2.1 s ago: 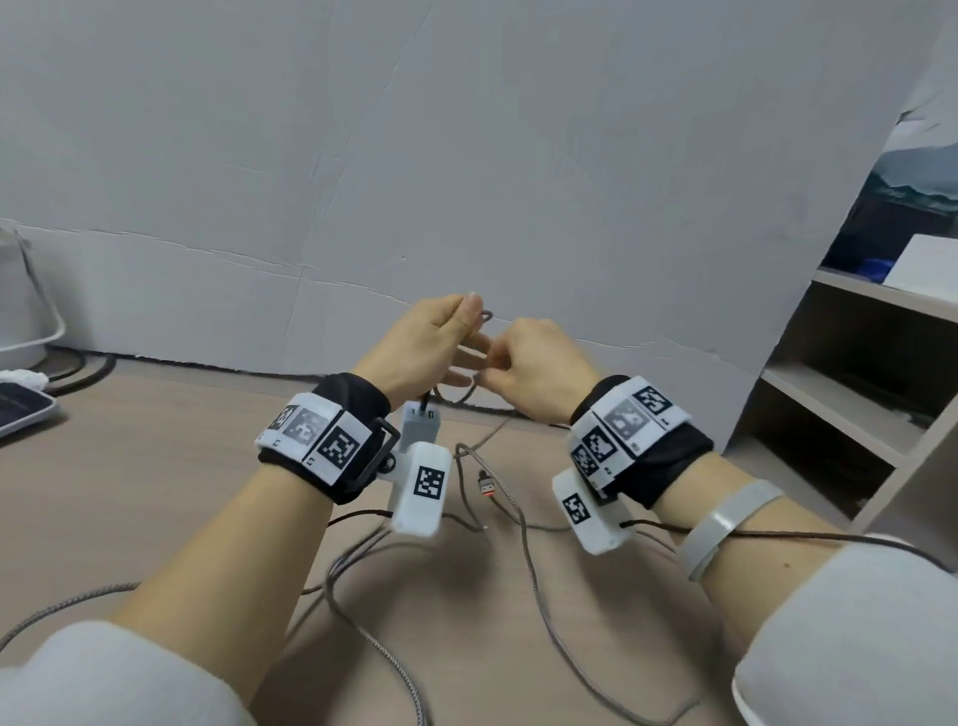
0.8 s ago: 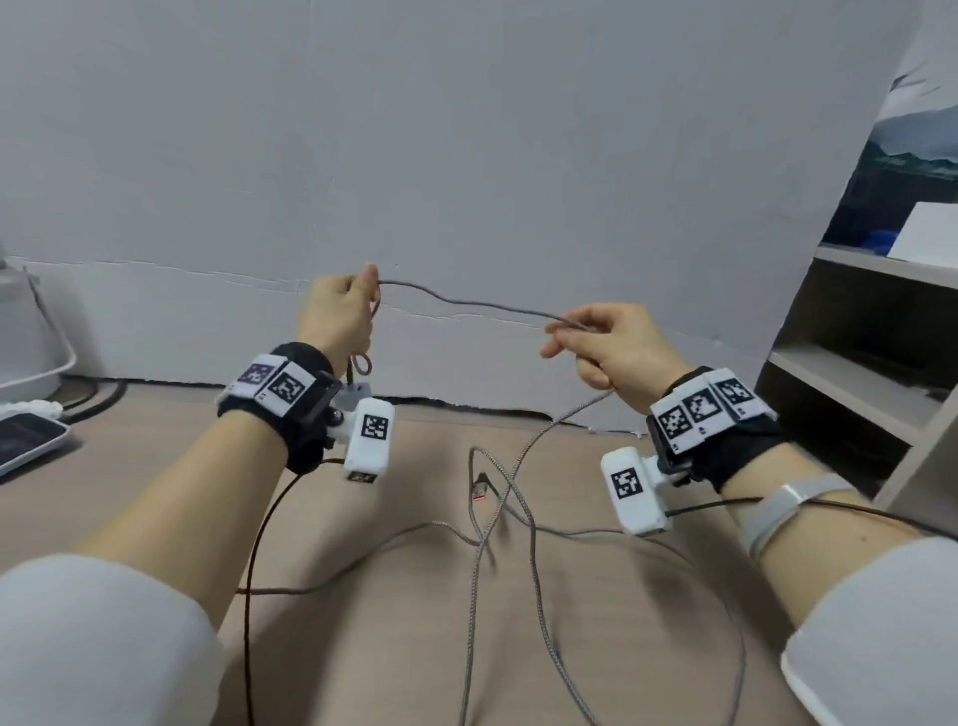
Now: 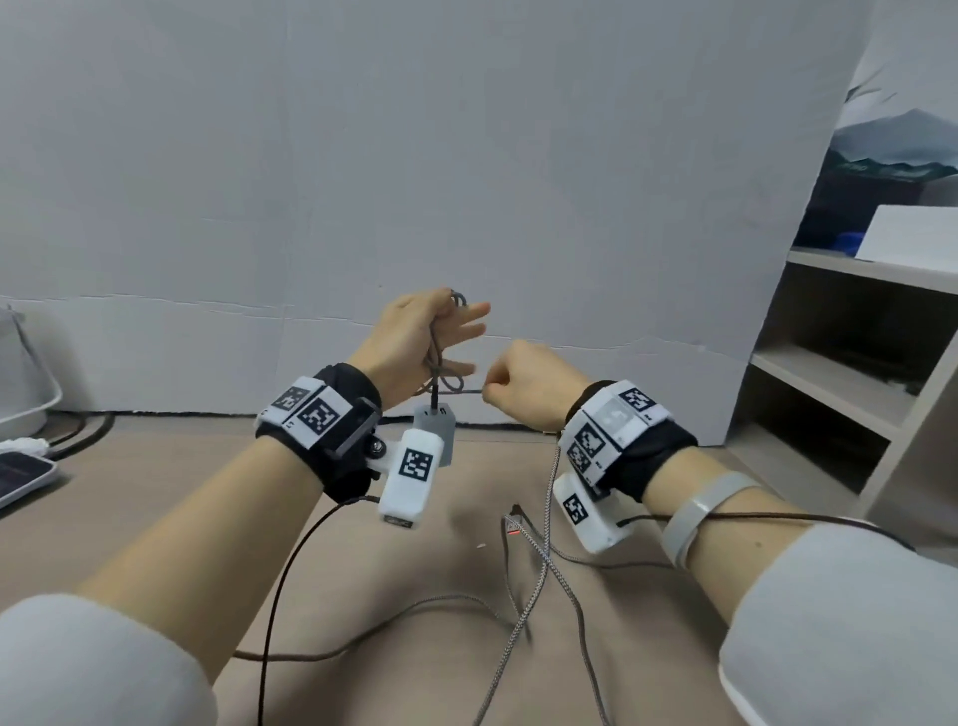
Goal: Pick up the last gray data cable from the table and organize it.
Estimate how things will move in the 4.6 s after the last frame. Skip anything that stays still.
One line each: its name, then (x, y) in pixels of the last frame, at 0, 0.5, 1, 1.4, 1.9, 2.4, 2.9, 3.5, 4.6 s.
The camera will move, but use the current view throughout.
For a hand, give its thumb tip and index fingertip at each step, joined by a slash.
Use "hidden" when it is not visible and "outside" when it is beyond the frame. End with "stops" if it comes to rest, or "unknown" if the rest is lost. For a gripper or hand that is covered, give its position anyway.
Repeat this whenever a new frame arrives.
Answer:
gray braided cable with pale blue charger: (472, 392) (531, 425) (527, 394) (514, 310) (461, 360) (494, 404) (502, 361) (480, 343) (483, 390)
left hand: (456, 301)/(458, 317) (479, 316)/(473, 351) (407, 297)/(391, 327) (386, 286)/(390, 317) (454, 281)/(460, 320) (496, 324)/(498, 370) (409, 304)/(410, 334) (452, 275)/(451, 304) (494, 348)/(470, 373)
right hand: (496, 388)/(492, 408) (490, 373)/(494, 356) (554, 358)/(548, 366) (572, 326)/(558, 340) (474, 415)/(465, 434) (479, 387)/(499, 370) (522, 376)/(522, 381) (530, 380)/(514, 390) (544, 390)/(520, 388)

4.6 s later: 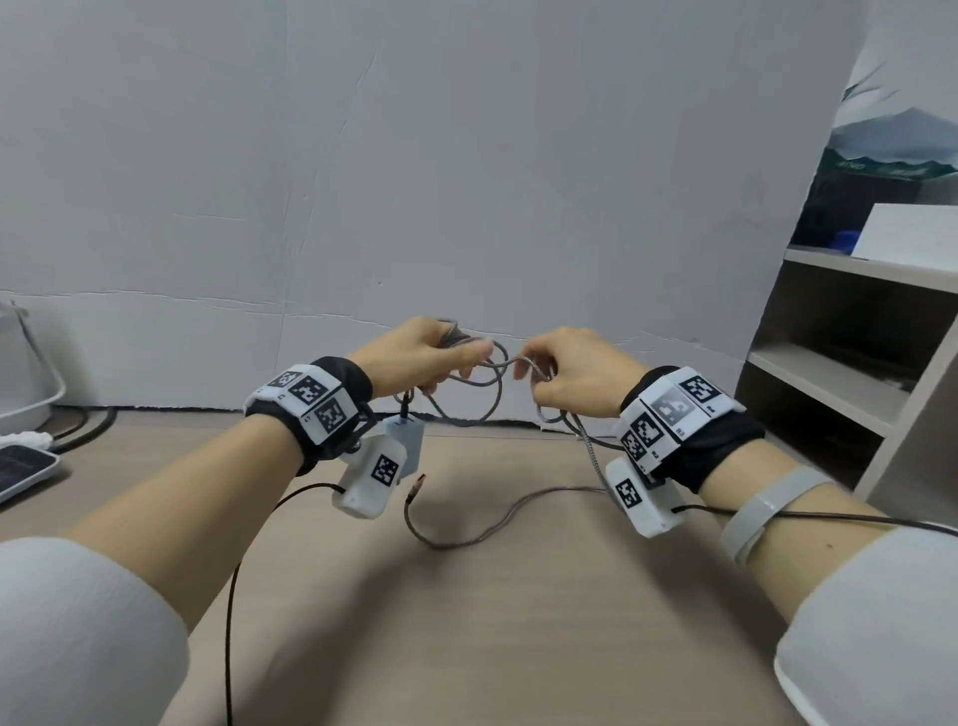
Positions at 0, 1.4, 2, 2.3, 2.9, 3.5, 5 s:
gray braided cable with pale blue charger: (479, 386) (450, 322) (463, 311) (429, 350) (381, 288) (433, 334) (329, 341)
left hand: (491, 344)/(466, 369) (397, 257)/(382, 285) (335, 253)/(330, 281) (321, 256)/(311, 281) (343, 242)/(343, 276) (410, 305)/(421, 348) (306, 304)/(312, 325)
right hand: (540, 386)/(516, 384) (531, 407)/(529, 419) (593, 367)/(579, 381) (598, 386)/(614, 374) (495, 325)/(490, 342) (434, 407)/(440, 425) (503, 343)/(518, 376)

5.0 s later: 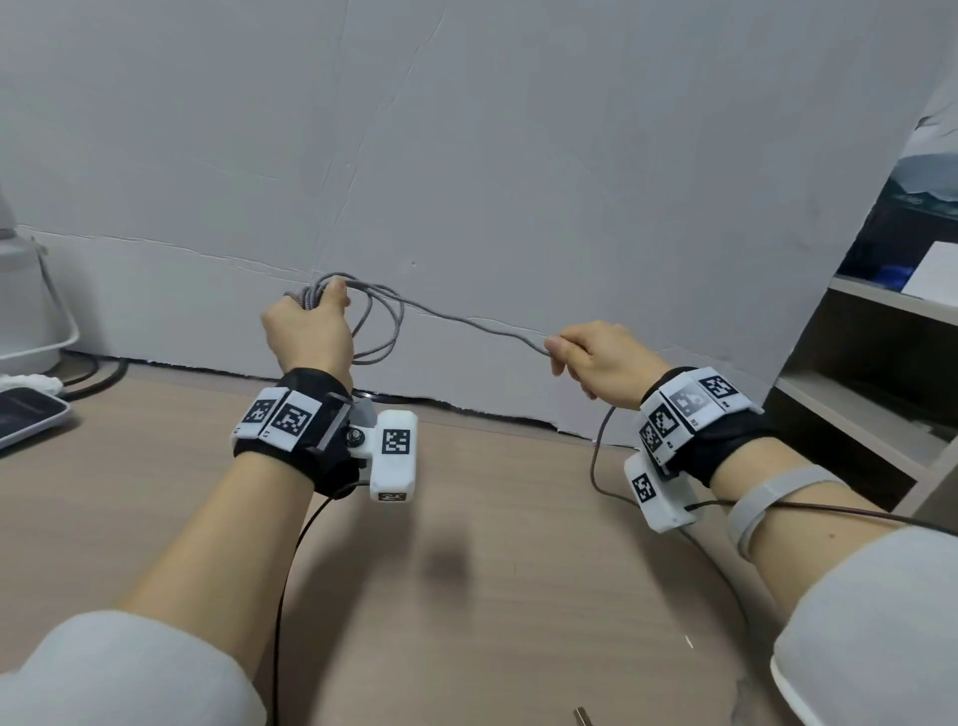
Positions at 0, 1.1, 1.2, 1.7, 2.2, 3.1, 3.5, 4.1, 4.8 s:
gray braided cable with pale blue charger: (367, 317) (478, 333) (475, 350) (440, 352) (330, 328) (418, 291) (470, 333) (440, 380) (457, 346)
left hand: (347, 276)/(350, 298) (476, 309)/(467, 346) (481, 304)/(467, 342) (450, 306)/(430, 334) (297, 276)/(300, 312) (376, 258)/(373, 273) (468, 302)/(482, 349) (467, 351)/(436, 370) (444, 279)/(435, 309)
right hand: (544, 340)/(556, 376) (478, 361)/(481, 388) (471, 362)/(465, 375) (535, 379)/(515, 387) (549, 362)/(545, 375) (520, 414)/(528, 430) (472, 395)/(474, 407) (516, 377)/(513, 376) (597, 336)/(592, 362)

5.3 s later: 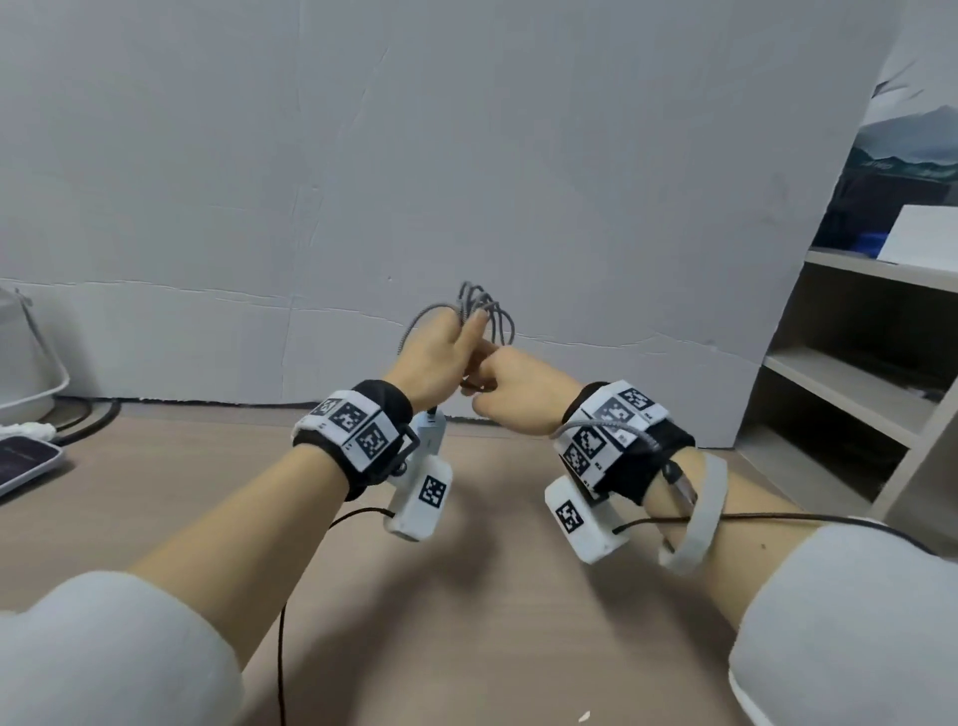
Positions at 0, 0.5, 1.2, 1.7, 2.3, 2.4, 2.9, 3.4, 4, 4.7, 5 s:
gray braided cable with pale blue charger: (479, 326) (418, 367) (493, 385) (488, 401) (472, 413) (468, 410) (468, 405) (440, 382) (477, 404) (461, 404) (412, 368)
left hand: (481, 308)/(479, 365) (473, 326)/(441, 367) (493, 308)/(472, 349) (499, 337)/(477, 363) (458, 348)/(478, 384) (454, 351)/(469, 379) (461, 339)/(462, 372) (430, 319)/(432, 353) (466, 339)/(445, 365) (456, 333)/(448, 372) (391, 306)/(410, 338)
right hand: (485, 400)/(481, 409) (476, 414)/(465, 401) (523, 306)/(457, 350) (500, 379)/(478, 373) (487, 407)/(520, 390) (488, 389)/(508, 391) (514, 378)/(514, 403) (483, 417)/(483, 434) (509, 366)/(479, 376) (484, 391)/(507, 415) (498, 423)/(517, 446)

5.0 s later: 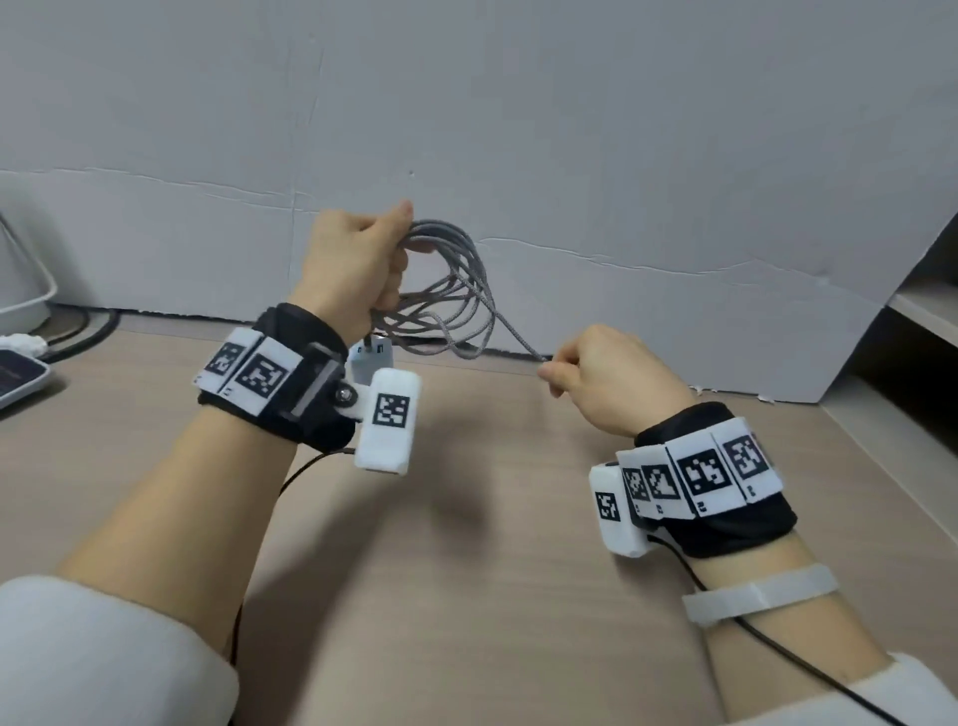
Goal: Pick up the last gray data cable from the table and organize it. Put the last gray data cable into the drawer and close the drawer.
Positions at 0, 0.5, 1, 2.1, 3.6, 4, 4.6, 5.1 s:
gray braided cable with pale blue charger: (434, 295) (509, 313) (523, 318) (508, 335) (554, 236) (676, 243) outside hidden
left hand: (408, 209)/(432, 255) (474, 235)/(495, 271) (505, 228)/(539, 268) (490, 249)/(500, 289) (522, 115)/(491, 168) (635, 131)/(609, 196) outside unknown
right hand: (539, 367)/(561, 397) (519, 333)/(500, 325) (530, 358)/(526, 360) (537, 288)/(498, 316) (571, 301)/(542, 314) (742, 285)/(612, 316) outside unknown

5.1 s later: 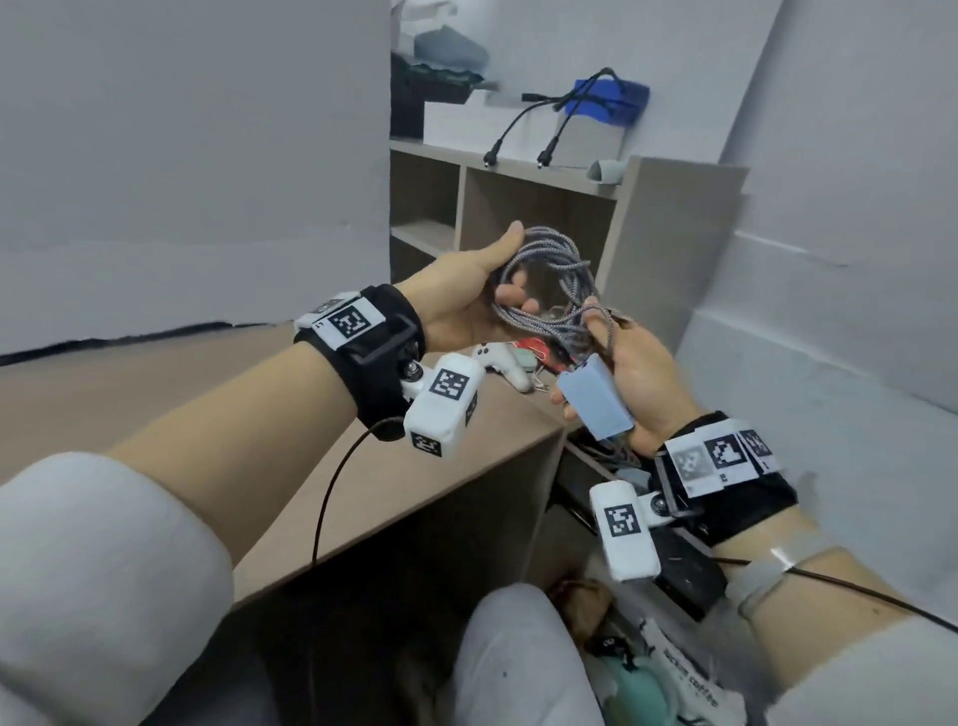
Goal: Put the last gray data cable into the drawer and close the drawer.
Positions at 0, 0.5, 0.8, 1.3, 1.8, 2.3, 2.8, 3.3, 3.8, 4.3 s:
gray braided cable with pale blue charger: (549, 292) (686, 377) (691, 427) (724, 492) (711, 510) (703, 515) (703, 511) (685, 486) (685, 486) hidden
light wooden drawer: (636, 516) (636, 516) (636, 516) (636, 516) (636, 516) (636, 516) (636, 516) (640, 497) (600, 464) (597, 457)
left hand: (523, 225)/(517, 282) (690, 330)/(681, 355) (670, 397)/(680, 424) (717, 513)/(705, 459) (703, 539)/(676, 500) (692, 537)/(689, 488) (701, 531)/(693, 481) (665, 396)/(663, 401) (627, 314)/(600, 319) (614, 304)/(614, 319)
right hand: (583, 304)/(561, 325) (724, 383)/(731, 415) (720, 417)/(738, 441) (714, 471)/(722, 479) (711, 482)/(703, 459) (758, 498)/(697, 476) (750, 502)/(726, 508) (730, 488)/(710, 494) (654, 427)/(643, 432) (665, 389)/(642, 411)

